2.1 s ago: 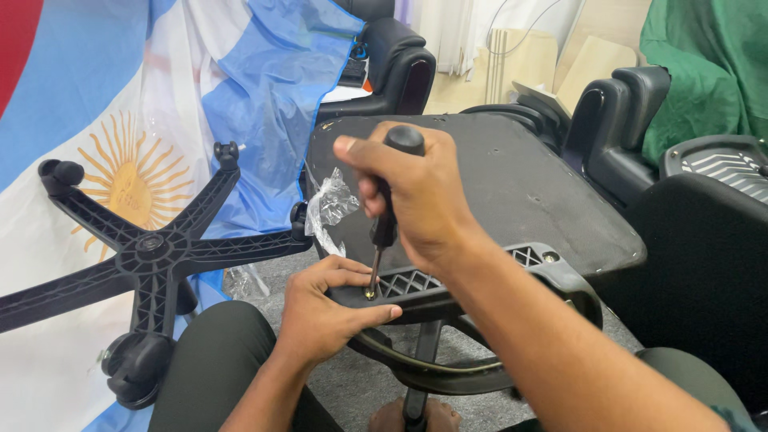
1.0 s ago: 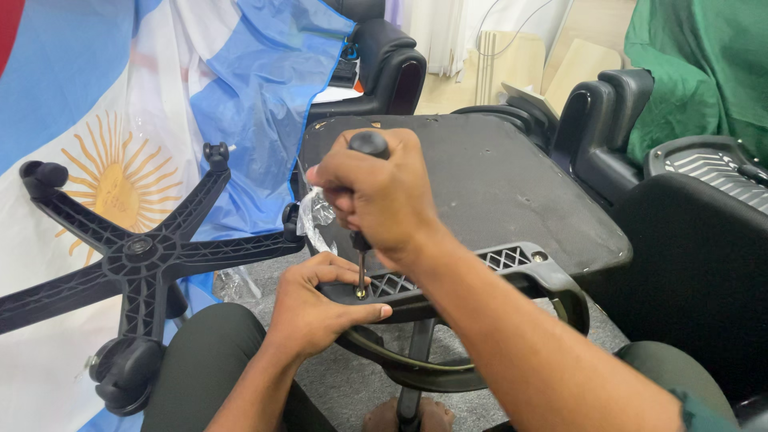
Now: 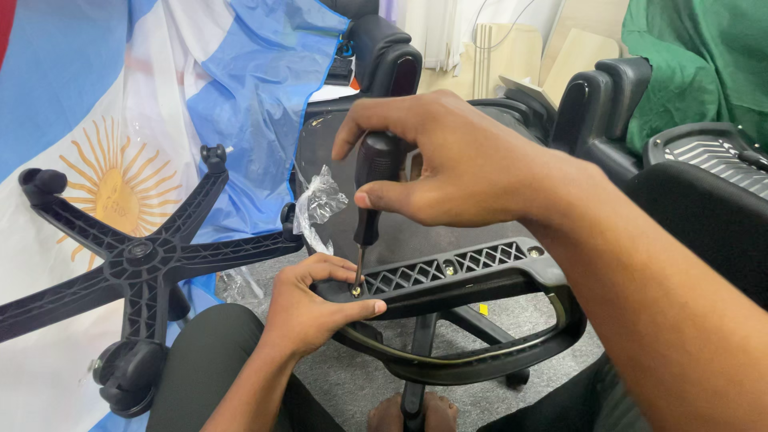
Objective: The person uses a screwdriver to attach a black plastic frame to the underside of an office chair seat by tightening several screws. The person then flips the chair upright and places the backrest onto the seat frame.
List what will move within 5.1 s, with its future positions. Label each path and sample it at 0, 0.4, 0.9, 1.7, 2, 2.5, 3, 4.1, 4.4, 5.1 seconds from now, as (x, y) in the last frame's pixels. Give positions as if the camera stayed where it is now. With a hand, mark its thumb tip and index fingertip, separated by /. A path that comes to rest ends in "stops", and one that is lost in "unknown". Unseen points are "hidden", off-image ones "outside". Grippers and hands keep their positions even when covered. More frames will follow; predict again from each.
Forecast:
black-handled screwdriver: (371, 204) (362, 213) (381, 214) (351, 211) (355, 213) (359, 213) (393, 196) (490, 231) (486, 234) (513, 241)
black plastic armrest frame with lattice bar: (454, 300) (453, 301) (450, 304) (450, 303) (450, 304) (451, 304) (448, 303) (433, 290) (429, 290) (423, 288)
left hand: (378, 310)/(359, 287) (375, 306)/(362, 285) (371, 306)/(360, 289) (372, 294)/(361, 285) (371, 295)/(362, 283) (373, 305)/(354, 282) (377, 316)/(357, 273) (358, 281)/(338, 246) (352, 281)/(332, 243) (343, 277)/(329, 234)
right hand: (375, 201)/(360, 157) (370, 211)/(344, 184) (372, 220)/(376, 186) (343, 220)/(307, 150) (346, 220)/(320, 165) (339, 203)/(336, 156) (393, 147)/(406, 106) (468, 249)/(479, 221) (464, 250)/(475, 223) (488, 256)/(504, 230)

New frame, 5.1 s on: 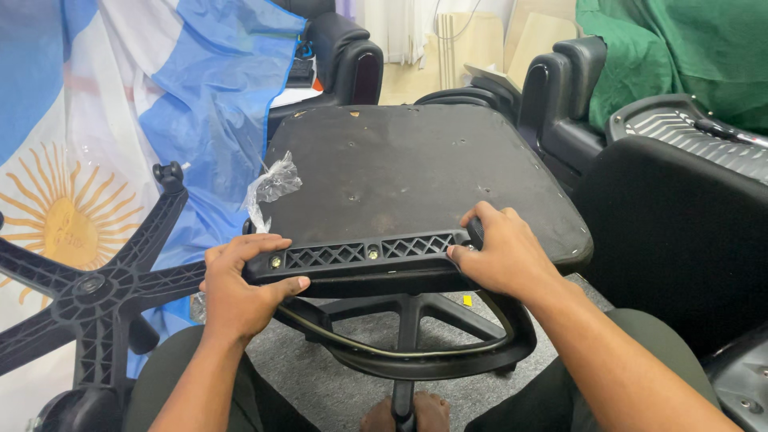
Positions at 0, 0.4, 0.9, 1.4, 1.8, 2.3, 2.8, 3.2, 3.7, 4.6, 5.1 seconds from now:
black-handled screwdriver: (478, 233) (479, 237) (511, 259) (574, 254) (650, 288) (644, 209) (544, 190) (545, 185) (533, 187) (529, 179) (503, 178)
black plastic armrest frame with lattice bar: (390, 292) (387, 291) (379, 293) (375, 290) stops
left hand: (306, 289)/(287, 245) (361, 254)/(343, 238) (405, 252)/(381, 221) (417, 245)/(409, 229) (479, 250)/(465, 240) (468, 252)/(448, 241) (464, 255)/(449, 243) stops
right hand: (453, 252)/(468, 223) (456, 254)/(470, 231) (471, 243)/(475, 224) (542, 238)/(542, 229) (591, 242)/(606, 226) (672, 129)/(695, 142) (561, 155)/(592, 137) (567, 146)/(595, 124) (543, 156)/(571, 132) (539, 143)/(566, 116) (491, 164)/(520, 108)

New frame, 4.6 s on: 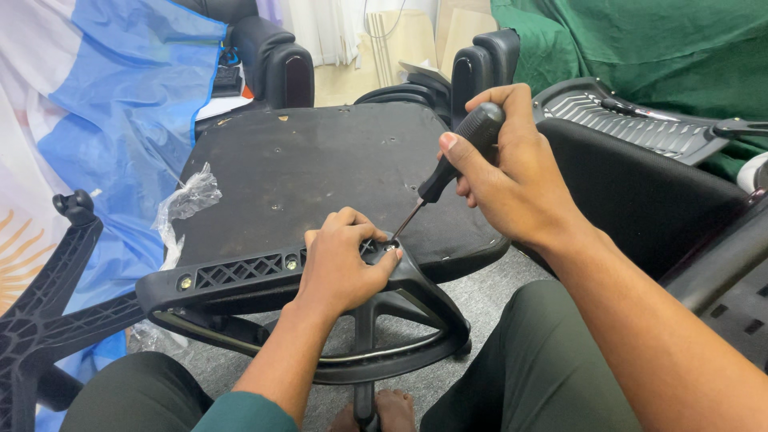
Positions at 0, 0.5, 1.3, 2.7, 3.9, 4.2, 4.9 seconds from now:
black-handled screwdriver: (443, 175) (415, 176) (415, 169) (486, 212) (474, 240) (460, 243) (483, 242)
small brass screw: (390, 247) (390, 247) (390, 247) (384, 240) (384, 209) (392, 213) (425, 202)
left hand: (396, 256)/(383, 245) (395, 257)/(383, 245) (395, 257)/(382, 245) (379, 233)/(376, 232) (375, 215)/(381, 203) (381, 212)/(390, 204) (415, 197)/(418, 187)
right hand: (446, 139)/(472, 111) (402, 163)/(424, 105) (394, 149)/(431, 106) (505, 187)/(511, 205) (427, 208)/(425, 206) (415, 207)/(412, 206) (431, 212)/(431, 208)

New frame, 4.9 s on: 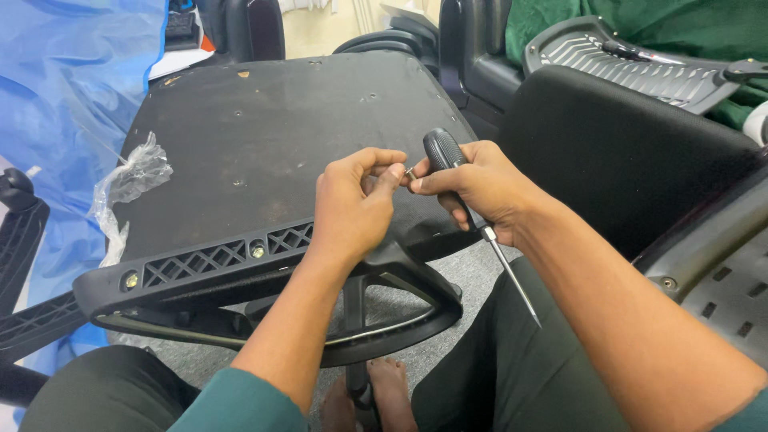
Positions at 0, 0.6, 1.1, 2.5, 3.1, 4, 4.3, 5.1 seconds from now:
black-handled screwdriver: (476, 216) (544, 219) (661, 257) outside outside outside outside (709, 249)
small brass screw: (409, 174) (488, 159) (598, 184) hidden hidden outside outside (619, 248)
left hand: (398, 168)/(401, 157) (436, 168)/(437, 174) (561, 202)/(557, 205) (746, 322)/(705, 274) (751, 331)/(704, 281) outside/(766, 309) outside (626, 235)/(615, 228)
right hand: (416, 185)/(417, 180) (499, 174)/(493, 162) (612, 200)/(603, 189) outside outside outside outside (662, 182)/(631, 201)

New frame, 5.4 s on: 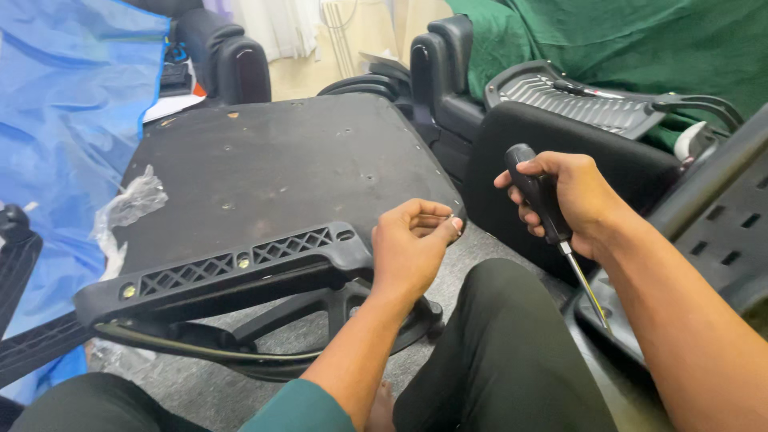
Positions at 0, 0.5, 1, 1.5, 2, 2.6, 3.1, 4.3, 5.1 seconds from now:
black-handled screwdriver: (554, 228) (467, 223) (434, 216) (436, 219) (435, 218) (418, 177) (366, 148) (350, 163) (327, 169)
small brass screw: (457, 224) (343, 229) (345, 234) stops
left hand: (457, 221)/(449, 212) (345, 222)/(341, 210) (342, 235)/(350, 226) (344, 239)/(347, 226) (345, 237)/(353, 226) (343, 245)/(346, 234) (344, 243)/(342, 238) (351, 253)/(342, 240) (348, 244)/(345, 236)
right hand: (526, 167)/(503, 186) (439, 164)/(422, 180) (406, 160)/(391, 175) (409, 163)/(394, 175) (408, 162)/(393, 174) (402, 120)/(391, 129) (364, 108)/(384, 59) (350, 154)/(355, 105) (337, 164)/(314, 138)

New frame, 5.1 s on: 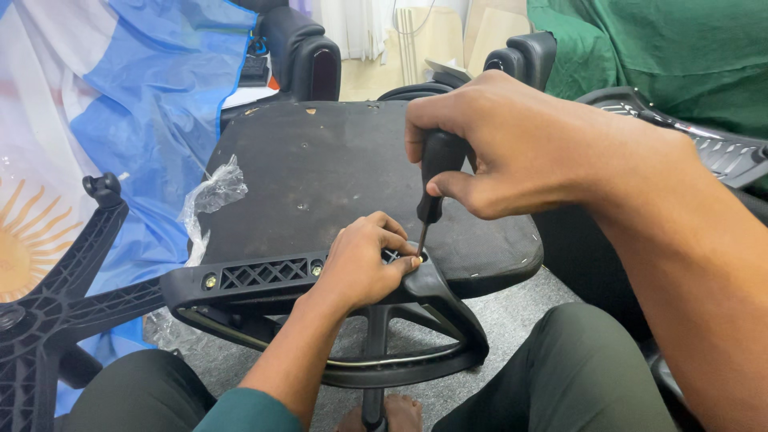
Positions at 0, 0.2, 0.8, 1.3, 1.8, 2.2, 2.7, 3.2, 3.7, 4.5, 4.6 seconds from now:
black-handled screwdriver: (433, 192) (429, 193) (435, 190) (426, 196) (445, 190) (458, 190) (445, 191) (448, 188) stops
left hand: (416, 263)/(413, 254) (418, 266)/(413, 254) (418, 267)/(414, 257) (421, 270)/(416, 260) (422, 337)/(421, 263) (422, 322)/(415, 267) stops
right hand: (445, 189)/(424, 159) (436, 188)/(416, 159) (419, 175)/(455, 152) (422, 197)/(418, 162) (418, 169)/(488, 151) (448, 171)/(478, 152) (437, 171)/(451, 145) (451, 173)/(440, 146) (436, 182)/(440, 152) (426, 163)/(454, 134) (423, 167)/(449, 134)

